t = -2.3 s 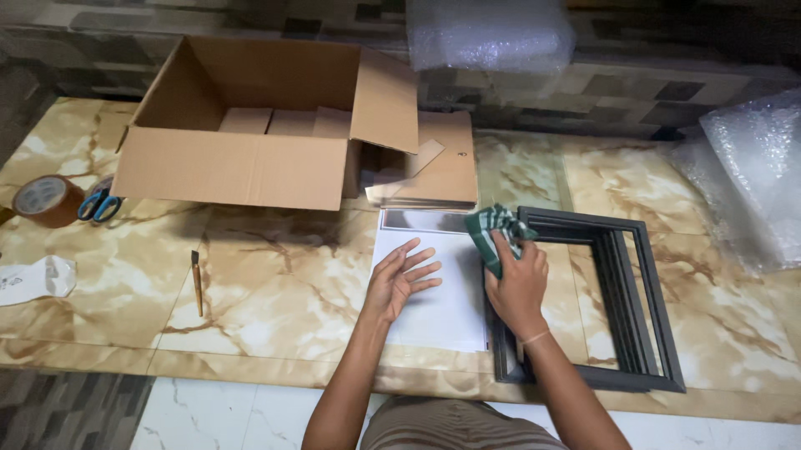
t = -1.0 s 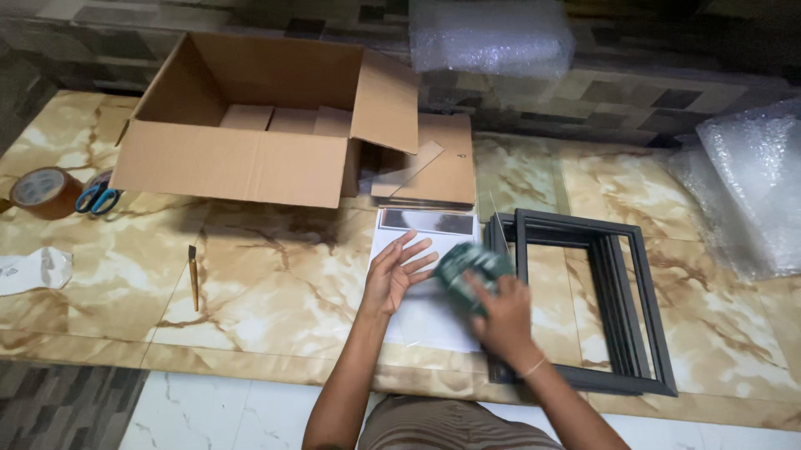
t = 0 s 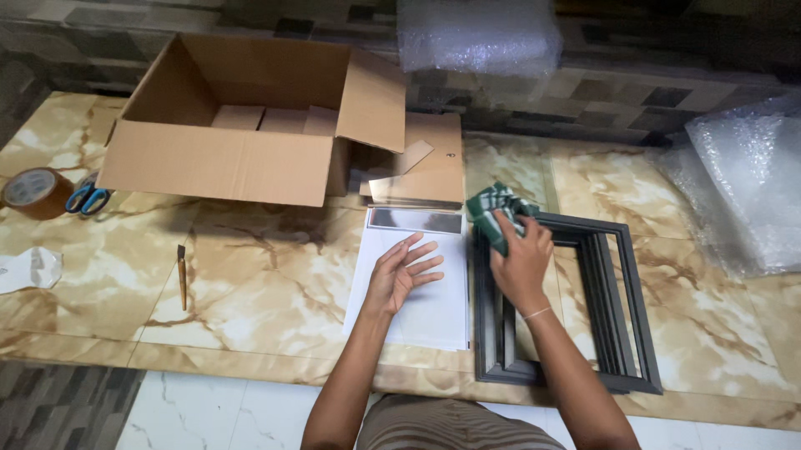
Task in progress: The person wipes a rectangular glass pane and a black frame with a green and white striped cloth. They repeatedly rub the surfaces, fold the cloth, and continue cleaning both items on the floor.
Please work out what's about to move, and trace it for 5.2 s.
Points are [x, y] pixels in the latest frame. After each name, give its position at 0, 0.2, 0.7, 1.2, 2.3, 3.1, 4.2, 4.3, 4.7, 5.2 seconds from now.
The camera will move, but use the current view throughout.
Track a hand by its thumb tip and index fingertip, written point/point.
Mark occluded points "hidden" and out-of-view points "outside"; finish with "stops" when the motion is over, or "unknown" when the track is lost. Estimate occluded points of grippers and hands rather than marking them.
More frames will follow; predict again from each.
green and white striped cloth: [497, 211] [435, 256] [466, 214] [480, 177] [507, 178] [483, 216] [519, 202] [511, 187] [418, 212] [447, 177]
clear rectangular glass pane: [456, 264] [452, 263] [449, 260] [443, 260] [446, 259] [449, 257] [446, 230] [458, 214] [434, 243] [421, 244]
left hand: [406, 247]/[420, 235] [407, 243]/[420, 235] [404, 251]/[418, 242] [403, 253]/[417, 243] [398, 250]/[413, 240] [404, 250]/[418, 239] [428, 224]/[401, 200] [444, 226]/[419, 198] [398, 232]/[422, 216] [373, 250]/[397, 208]
right hand: [494, 251]/[492, 217] [450, 291]/[435, 258] [466, 265]/[454, 225] [472, 221]/[472, 181] [501, 220]/[503, 184] [487, 259]/[479, 226] [503, 230]/[511, 212] [492, 227]/[504, 194] [409, 259]/[419, 214] [442, 221]/[439, 182]

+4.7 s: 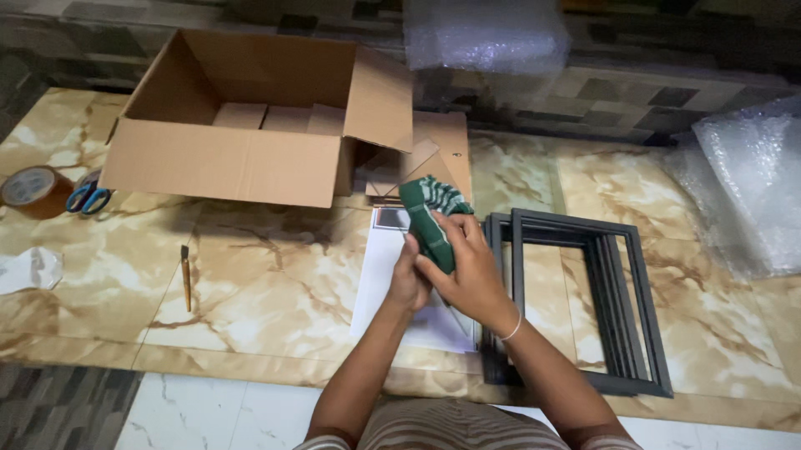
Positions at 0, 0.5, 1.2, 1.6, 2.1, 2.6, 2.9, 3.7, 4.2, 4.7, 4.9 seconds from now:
green and white striped cloth: [432, 212] [459, 177] [437, 194] [484, 175] [508, 181] [511, 188] [463, 240] [411, 211] [477, 188] [488, 206] [457, 201]
clear rectangular glass pane: [446, 244] [433, 245] [440, 257] [448, 259] [464, 263] [468, 264] [467, 260] [453, 265] [444, 261] [444, 257] [452, 260]
left hand: [407, 232]/[431, 216] [384, 251]/[407, 208] [395, 259]/[429, 224] [393, 261]/[429, 226] [417, 264]/[454, 232] [420, 263]/[458, 232] [416, 258]/[456, 237] [408, 257]/[439, 256] [393, 259]/[429, 231] [396, 253]/[428, 223] [411, 255]/[437, 228]
right hand: [422, 260]/[433, 215] [453, 222]/[451, 181] [442, 237]/[440, 198] [478, 214]/[478, 177] [497, 225]/[498, 190] [500, 233]/[499, 199] [474, 268]/[461, 242] [422, 250]/[406, 220] [472, 232]/[468, 199] [477, 248]/[478, 214] [448, 236]/[459, 207]

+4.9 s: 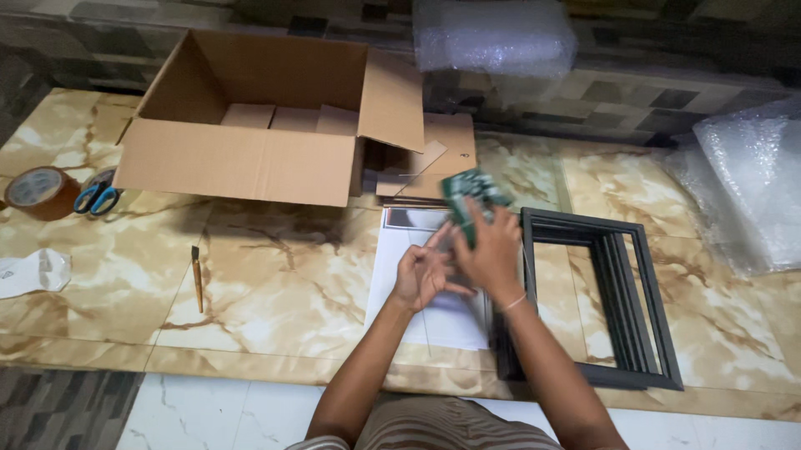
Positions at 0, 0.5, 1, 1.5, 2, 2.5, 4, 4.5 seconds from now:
green and white striped cloth: [473, 198] [449, 235] [454, 259] [511, 206] [510, 230] [463, 272] [478, 234] [450, 189]
left hand: [425, 251]/[451, 224] [409, 231]/[458, 230] [405, 234]/[455, 232] [401, 231]/[456, 216] [389, 229]/[439, 212] [381, 230]/[431, 207] [371, 234]/[428, 221] [396, 237]/[457, 235]
right hand: [463, 231]/[475, 203] [445, 272]/[437, 246] [452, 296]/[441, 269] [501, 238]/[504, 209] [497, 268]/[494, 239] [462, 312]/[450, 286] [467, 273]/[461, 246] [438, 231]/[435, 207]

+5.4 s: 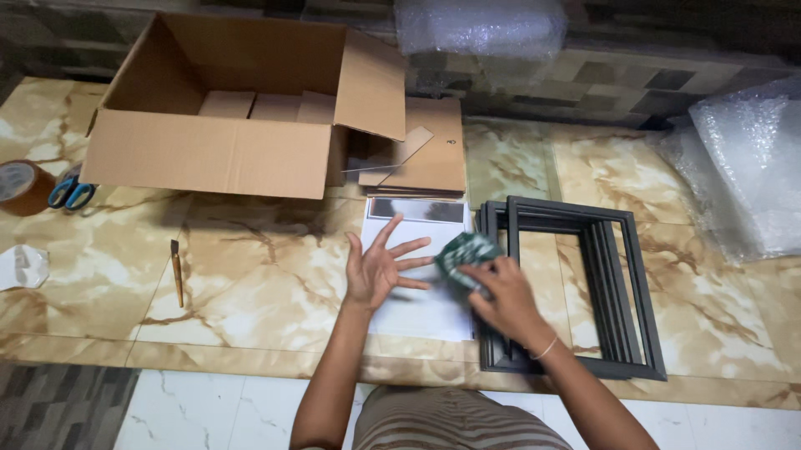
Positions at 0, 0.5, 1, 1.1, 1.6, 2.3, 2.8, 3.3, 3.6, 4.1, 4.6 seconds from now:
green and white striped cloth: [467, 261] [567, 248] [558, 258] [558, 261] [556, 260] [557, 260] [569, 268] [575, 269] [568, 275] [519, 234] [522, 181]
clear rectangular glass pane: [418, 247] [407, 253] [415, 263] [416, 262] [417, 263] [415, 271] stops
black picture frame: [581, 285] [581, 285] [581, 285] [581, 285] [581, 285] [581, 285] [581, 285] [581, 285] [581, 285] [570, 285] [570, 264]
left hand: [344, 232]/[403, 217] [327, 231]/[387, 223] [356, 227]/[406, 231] [359, 226]/[408, 232] [366, 221]/[397, 235] [366, 221]/[362, 242] [360, 225]/[365, 252] [520, 266]/[503, 265] [525, 269]/[503, 269] [542, 269]/[538, 266] [517, 244]/[510, 231]
right hand: [473, 297]/[460, 273] [571, 253]/[575, 229] [572, 262]/[580, 240] [572, 265]/[579, 243] [565, 261]/[573, 240] [565, 261]/[570, 240] [578, 267]/[583, 246] [591, 265]/[594, 242] [582, 270]/[582, 248] [519, 268]/[511, 248] [515, 213]/[516, 189]

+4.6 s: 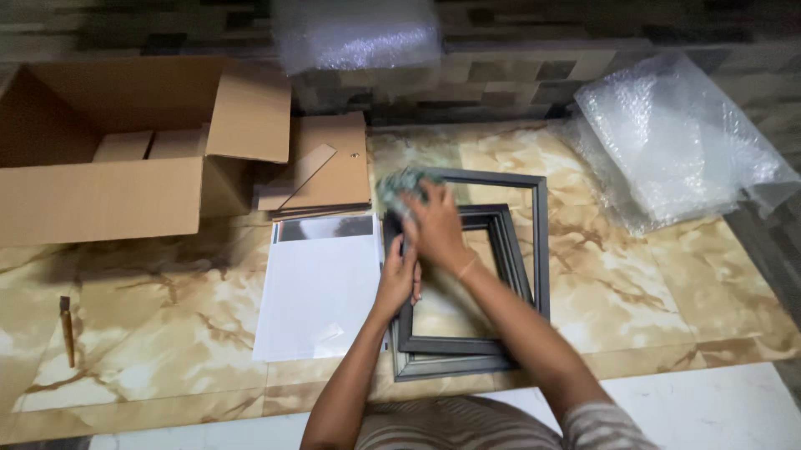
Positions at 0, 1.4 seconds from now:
green and white striped cloth: [405, 189] [517, 161]
right hand: [405, 220]/[400, 198] [501, 174]/[508, 160]

